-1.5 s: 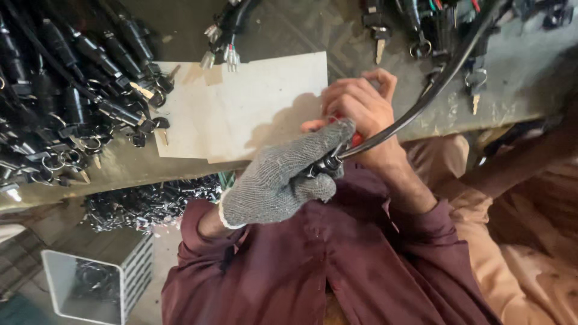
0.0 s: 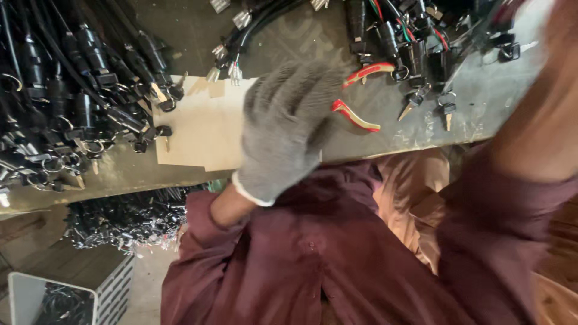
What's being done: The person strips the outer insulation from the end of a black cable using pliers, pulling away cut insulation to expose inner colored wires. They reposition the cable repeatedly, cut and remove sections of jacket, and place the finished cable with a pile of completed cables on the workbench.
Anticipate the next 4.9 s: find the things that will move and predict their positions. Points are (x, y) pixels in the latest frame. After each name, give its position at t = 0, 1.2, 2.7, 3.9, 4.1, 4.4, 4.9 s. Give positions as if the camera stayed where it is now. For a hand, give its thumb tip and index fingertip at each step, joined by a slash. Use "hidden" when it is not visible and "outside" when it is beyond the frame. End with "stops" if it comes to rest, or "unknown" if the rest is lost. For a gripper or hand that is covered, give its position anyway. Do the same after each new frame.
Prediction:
black ignition switch with cable: hidden (315, 125) (290, 127) (307, 109) (307, 115) (297, 122) (306, 105)
left hand: (343, 129)/(336, 76) (300, 153)/(312, 137) (314, 139)/(297, 114) (312, 136)/(292, 96) (314, 144)/(299, 112) (317, 147)/(325, 119) (329, 144)/(329, 127)

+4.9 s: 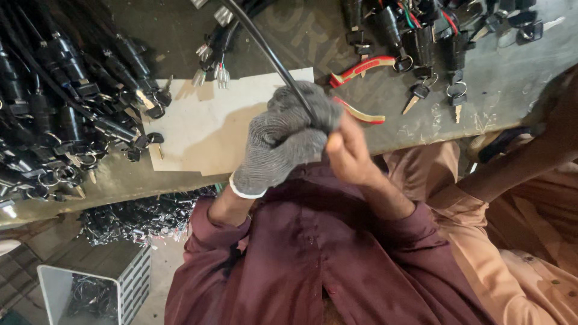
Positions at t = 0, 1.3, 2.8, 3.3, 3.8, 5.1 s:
red and yellow handled pliers: (340, 89) (328, 137) (325, 148) (315, 105) (336, 106) (336, 106)
black ignition switch with cable: (303, 101) (319, 148) (335, 150) (156, 132) hidden hidden
left hand: (327, 145)/(327, 127) (317, 182)/(303, 118) (319, 186)/(323, 135) (182, 135)/(147, 103) (286, 119)/(274, 75) (295, 117)/(303, 109)
right hand: (328, 142)/(318, 111) (313, 130)/(341, 118) (304, 134)/(329, 121) (307, 124)/(330, 84) outside (314, 142)/(319, 136)

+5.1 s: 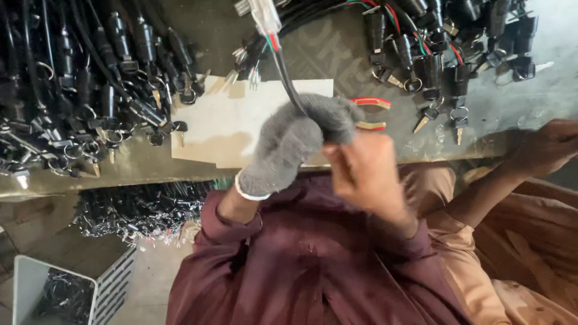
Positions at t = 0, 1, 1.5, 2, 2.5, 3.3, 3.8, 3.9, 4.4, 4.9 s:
red and yellow handled pliers: (363, 110) (363, 110) (363, 110) (363, 110) (363, 110) (345, 101) (396, 129) (358, 131) (346, 132) (346, 142)
black ignition switch with cable: (300, 107) (312, 114) (299, 140) (334, 111) (322, 111) (305, 94) (338, 129) (338, 136) (331, 146) (330, 134)
left hand: (315, 118)/(322, 113) (300, 113)/(316, 100) (317, 148)/(308, 132) (322, 149)/(325, 123) (335, 154)/(345, 119) (314, 121)/(322, 100) (317, 152)/(330, 128) (318, 155)/(330, 127) (319, 163)/(322, 119) (319, 160)/(308, 116)
right hand: (327, 147)/(332, 141) (325, 130)/(317, 102) (334, 146)/(331, 119) (341, 140)/(332, 120) (331, 142)/(313, 128) (324, 149)/(353, 99) (343, 143)/(353, 132) (340, 140)/(348, 131) (318, 132)/(342, 122) (332, 140)/(346, 131)

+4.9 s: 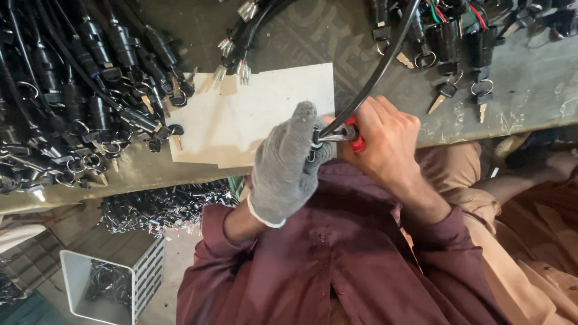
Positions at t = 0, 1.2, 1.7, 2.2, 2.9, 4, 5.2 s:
red and yellow handled pliers: (350, 135) (341, 141) (342, 95) (349, 84) stops
black ignition switch with cable: (334, 125) (353, 144) (210, 118) hidden hidden hidden hidden
black ignition switch with cable: hidden hidden hidden hidden (362, 137) (415, 179) (311, 112)
left hand: (325, 151)/(307, 108) (333, 182)/(341, 124) (225, 134)/(215, 104) (305, 129)/(291, 81) (360, 153)/(360, 123) (385, 206)/(392, 199) (321, 122)/(316, 100)
right hand: (338, 127)/(352, 116) (314, 129)/(343, 117) (334, 114)/(355, 81) unknown

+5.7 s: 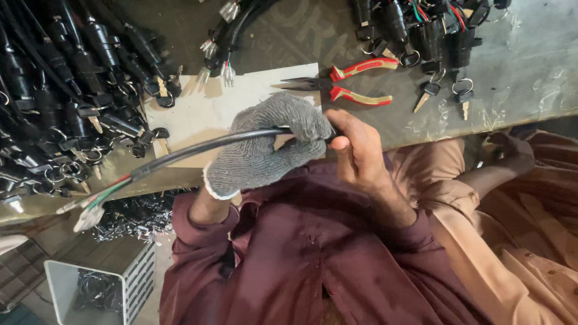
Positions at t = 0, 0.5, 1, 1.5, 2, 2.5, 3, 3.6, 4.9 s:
red and yellow handled pliers: (335, 84) (335, 84) (335, 84) (335, 84) (335, 84) (386, 112) (338, 135) (340, 139) (333, 131)
black ignition switch with cable: (289, 131) (294, 115) (289, 129) (287, 141) (272, 99) (314, 129) (328, 149) (323, 134) (334, 107)
left hand: (320, 146)/(311, 127) (316, 133)/(312, 107) (307, 155)/(315, 125) (306, 162)/(309, 149) (288, 126)/(284, 87) (321, 156)/(306, 114) (322, 174)/(311, 109) (325, 164)/(292, 118) (311, 151)/(295, 104)
right hand: (333, 139)/(326, 117) (324, 135)/(317, 116) (311, 145)/(299, 136) (309, 161)/(299, 161) (313, 129)/(344, 75) (347, 123)/(343, 104) (317, 123)/(341, 115) (332, 139)/(337, 120) (322, 125)/(323, 104)

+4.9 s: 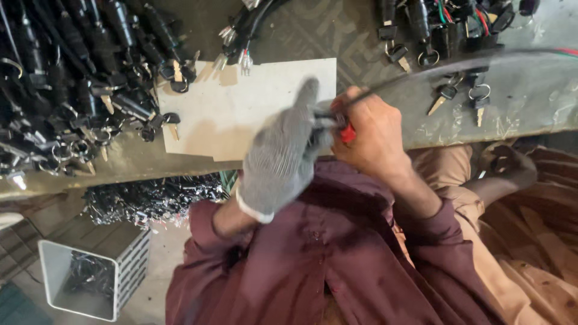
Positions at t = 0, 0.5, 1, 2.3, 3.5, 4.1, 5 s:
red and yellow handled pliers: (344, 129) (352, 84) stops
black ignition switch with cable: hidden hidden hidden (330, 156) (308, 109) (301, 128) (299, 160)
left hand: (321, 147)/(310, 98) (201, 84)/(90, 63) (333, 133)/(325, 81) (300, 176)/(307, 162) (309, 119)/(302, 99) (328, 147)/(319, 112) (314, 170)/(328, 143)

